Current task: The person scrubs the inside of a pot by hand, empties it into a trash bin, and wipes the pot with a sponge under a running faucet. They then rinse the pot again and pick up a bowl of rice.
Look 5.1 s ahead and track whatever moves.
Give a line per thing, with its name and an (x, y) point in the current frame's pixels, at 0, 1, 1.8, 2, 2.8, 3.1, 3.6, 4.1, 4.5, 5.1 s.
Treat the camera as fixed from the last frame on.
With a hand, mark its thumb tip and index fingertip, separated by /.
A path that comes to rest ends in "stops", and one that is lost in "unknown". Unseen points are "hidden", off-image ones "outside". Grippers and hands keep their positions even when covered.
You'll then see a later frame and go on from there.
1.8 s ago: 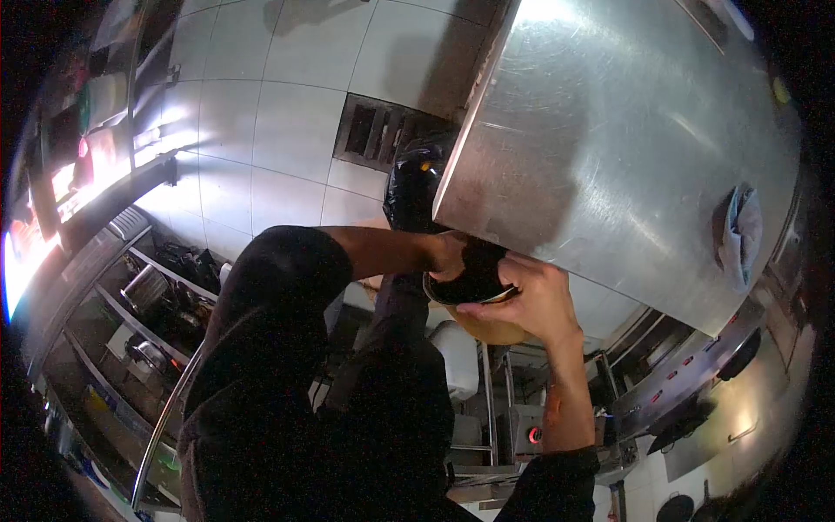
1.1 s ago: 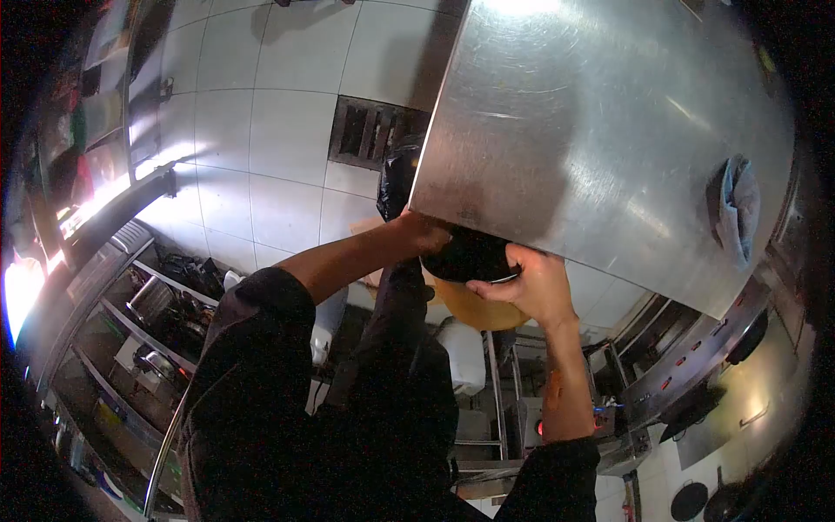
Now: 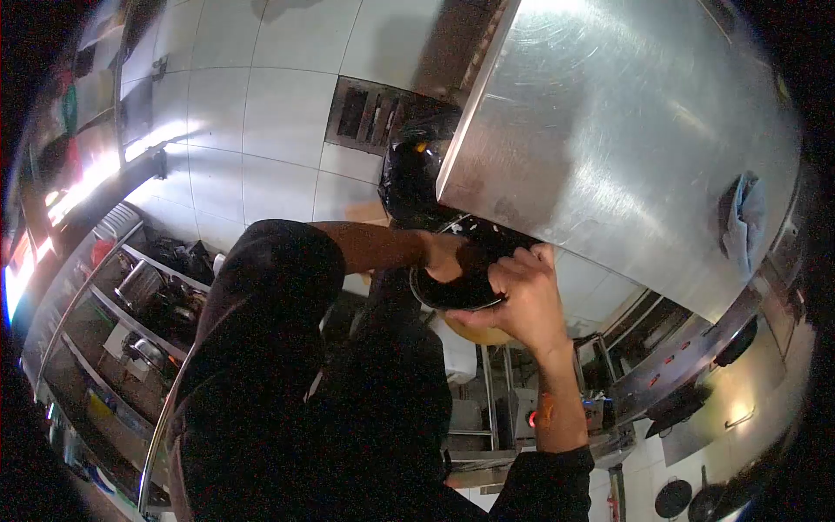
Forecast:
gold pot with black interior: (471, 274) (489, 269) (528, 339) (540, 382) (457, 516) (437, 489) (453, 489) (483, 487) (496, 490) (466, 483)
yellow and green sponge: hidden hidden hidden hidden hidden hidden hidden (459, 495) (460, 472) (456, 515)
left hand: (457, 273)/(476, 266) (466, 242)/(477, 215) (462, 211)/(474, 187) (470, 232)/(475, 211) (478, 495)/(474, 482) (443, 496)/(447, 489) (453, 496)/(460, 490) (491, 494)/(493, 489) (503, 497)/(509, 488) (487, 488)/(487, 483)
right hand: (459, 311)/(503, 290) (467, 312)/(515, 303) (498, 393)/(542, 391) (501, 434)/(536, 439) outside outside (387, 502)/(389, 500) (450, 497)/(452, 497) (458, 473)/(456, 472) (454, 517)/(458, 515)

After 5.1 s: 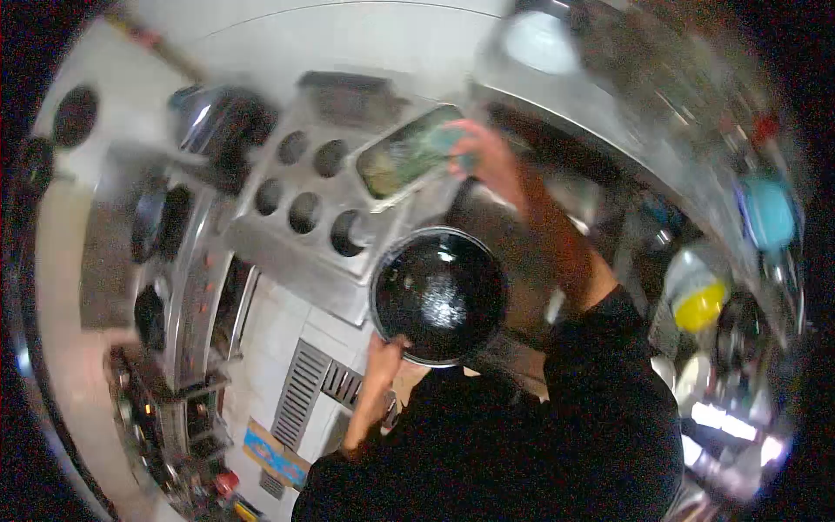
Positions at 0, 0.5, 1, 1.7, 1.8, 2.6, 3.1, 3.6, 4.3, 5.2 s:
gold pot with black interior: (438, 296) (573, 321) (607, 335) (613, 340) (615, 341) (615, 342) (613, 340) (614, 340) (622, 339) (623, 344)
yellow and green sponge: (454, 146) (594, 326) hidden hidden hidden (570, 339) (586, 361) (556, 337) (608, 303) (588, 310)
left hand: (401, 341)/(403, 330) (534, 329)/(535, 327) (577, 324)/(574, 310) (591, 315)/(594, 302) (594, 313)/(598, 301) (597, 313)/(599, 304) (599, 304)/(599, 295) (599, 305)/(599, 298) (608, 311)/(598, 312) (622, 314)/(621, 295)
right hand: (460, 147)/(444, 129) (592, 335)/(593, 309) (560, 340)/(554, 324) (575, 351)/(572, 338) (570, 340)/(568, 329) (573, 358)/(563, 354) (582, 359)/(574, 352) (560, 359)/(554, 352) (587, 346)/(585, 328) (581, 335)/(577, 313)

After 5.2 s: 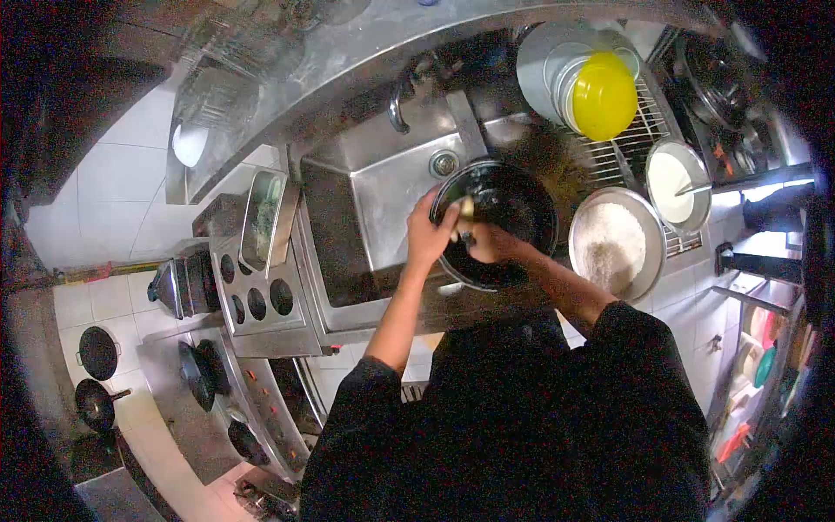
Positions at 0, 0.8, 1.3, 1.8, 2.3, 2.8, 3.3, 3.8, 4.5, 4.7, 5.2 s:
gold pot with black interior: (493, 224) (499, 233) (500, 239) (500, 246) (503, 237) (505, 239) (499, 242) (511, 249) stops
yellow and green sponge: (463, 215) (470, 199) (457, 233) (460, 263) (469, 219) (484, 205) (467, 222) (499, 224) (486, 266) (494, 225) (495, 239)
left hand: (454, 201)/(440, 186) (451, 248)/(446, 231) (456, 259)/(447, 240) (460, 211)/(454, 203) (448, 229)/(446, 223) (457, 254)/(443, 246) (451, 212)/(453, 208) (465, 224)/(465, 220) stops
right hand: (472, 243)/(450, 227) (470, 232)/(463, 225) (466, 246)/(465, 242) (471, 272)/(459, 271) (464, 252)/(446, 234) (478, 218)/(469, 208) (467, 271)/(447, 259) (479, 241)/(476, 234) (510, 283)/(505, 279) (505, 261)/(499, 250) (510, 247)/(504, 233)

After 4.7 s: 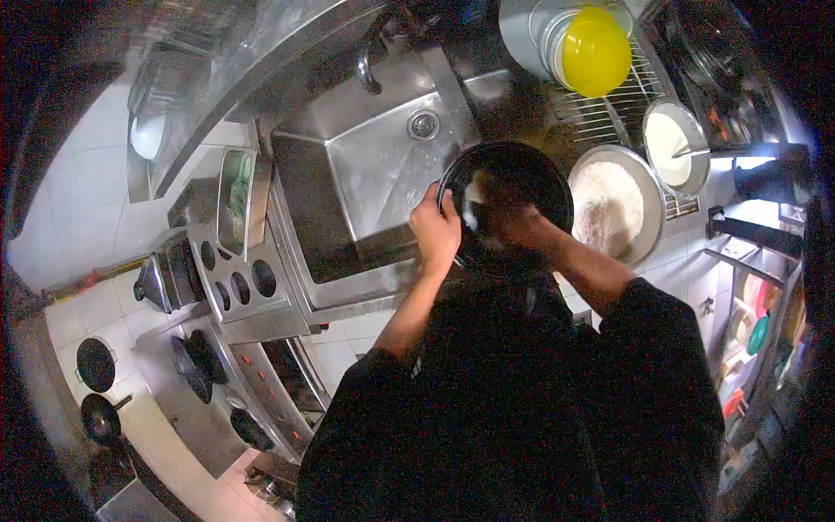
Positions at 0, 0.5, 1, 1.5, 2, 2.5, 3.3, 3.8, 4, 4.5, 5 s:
gold pot with black interior: (505, 209) (504, 209) (504, 210) (503, 210) (503, 208) (506, 206) (505, 205) (505, 202) (506, 199) (498, 193) (436, 190)
yellow and green sponge: (480, 187) (482, 201) (485, 214) (486, 227) (476, 230) (463, 233) (466, 224) (460, 235) (459, 234) (452, 227) (429, 224)
left hand: (445, 189)/(444, 184) (449, 189)/(444, 184) (446, 190)/(444, 189) (443, 192)/(440, 188) (444, 194)/(441, 192) (437, 181)/(440, 180) (442, 174)/(444, 179) (453, 178)/(451, 184) (452, 174)/(450, 177) (437, 169)/(449, 179) (383, 198)/(373, 171)
right hand: (494, 224)/(487, 213) (499, 209)/(491, 195) (483, 244)/(484, 243) (497, 240)/(489, 232) (498, 241)/(499, 233) (465, 243)/(452, 223) (465, 221)/(462, 221) (466, 236)/(456, 223) (462, 242)/(451, 232) (448, 227)/(436, 221) (456, 260)/(443, 245)

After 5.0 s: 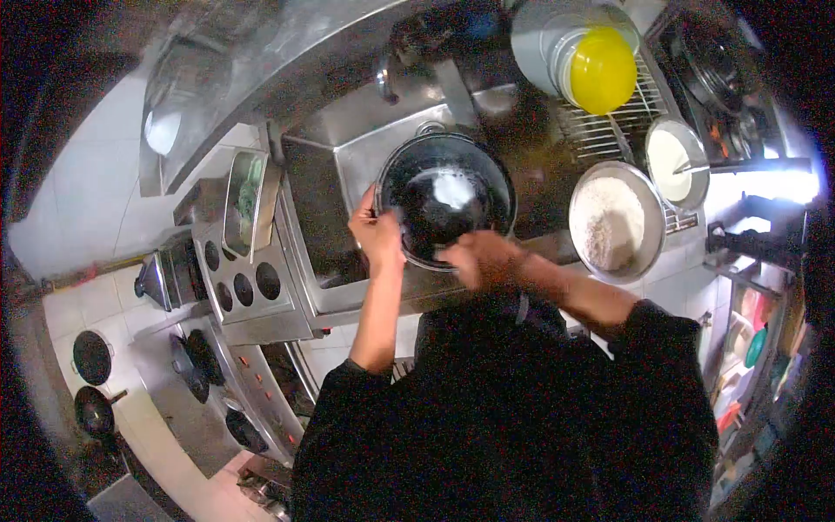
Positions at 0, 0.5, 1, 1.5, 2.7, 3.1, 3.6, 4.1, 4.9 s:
gold pot with black interior: (446, 201) (387, 224) (383, 225) (362, 245) (318, 225) (359, 223) (349, 227) (350, 229) (380, 194)
yellow and green sponge: (437, 234) (415, 230) (394, 226) (389, 145) (367, 170) (239, 196) (243, 215) stops
curved metal faucet: (385, 77) (385, 77) (385, 77) (385, 77) (385, 77) (415, 93) (436, 106) (426, 107) (404, 110)
left hand: (395, 206)/(385, 179) (334, 226)/(330, 198) (333, 216)/(328, 206) (328, 230)/(343, 240) (302, 233)/(310, 213) (326, 218)/(345, 208) (328, 232)/(333, 215) (314, 230)/(327, 221) (353, 181)/(372, 182)
right hand: (463, 270)/(451, 254) (433, 220)/(429, 210) (373, 251)/(373, 228) (363, 171)/(358, 142) (329, 186)/(324, 163) (223, 201)/(211, 174) (422, 110)/(424, 117) (432, 77)/(440, 81) (415, 84)/(401, 100)

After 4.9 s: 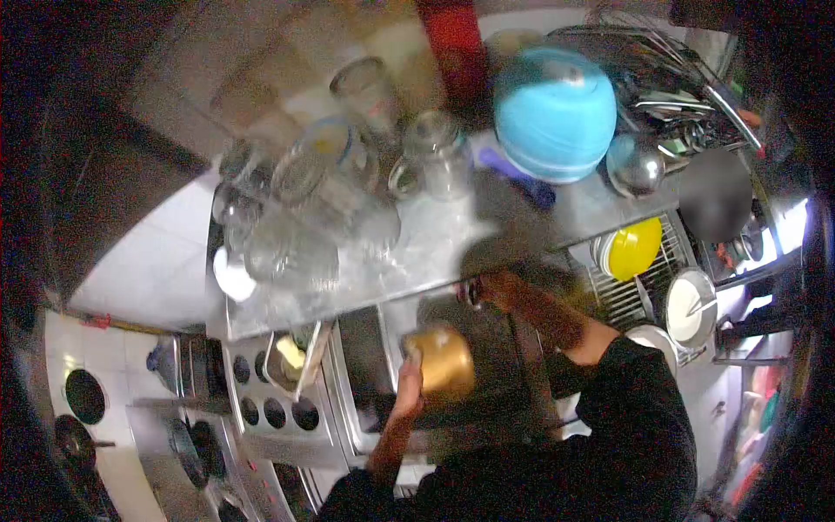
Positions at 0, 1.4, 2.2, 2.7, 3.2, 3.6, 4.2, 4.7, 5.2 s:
gold pot with black interior: (438, 364) (458, 336) (443, 333) (457, 352) (441, 333) (448, 340) (450, 354) (454, 358) (457, 351)
curved metal faucet: (468, 291) (452, 278) stops
left hand: (416, 351)/(430, 350) (438, 314)/(444, 317) (436, 335)/(435, 326) (442, 353)/(443, 346) (436, 338)/(434, 315) (436, 342)/(439, 331) (437, 343)/(433, 340) (439, 368)/(440, 364) (448, 349)/(447, 346)
right hand: (483, 271)/(465, 280) (438, 311)/(437, 315) (454, 276)/(434, 287) (439, 313)/(431, 317) (452, 300)/(458, 299) (444, 296)/(438, 299) (444, 314)/(439, 311) (458, 287)/(442, 297) (451, 286)/(445, 297)

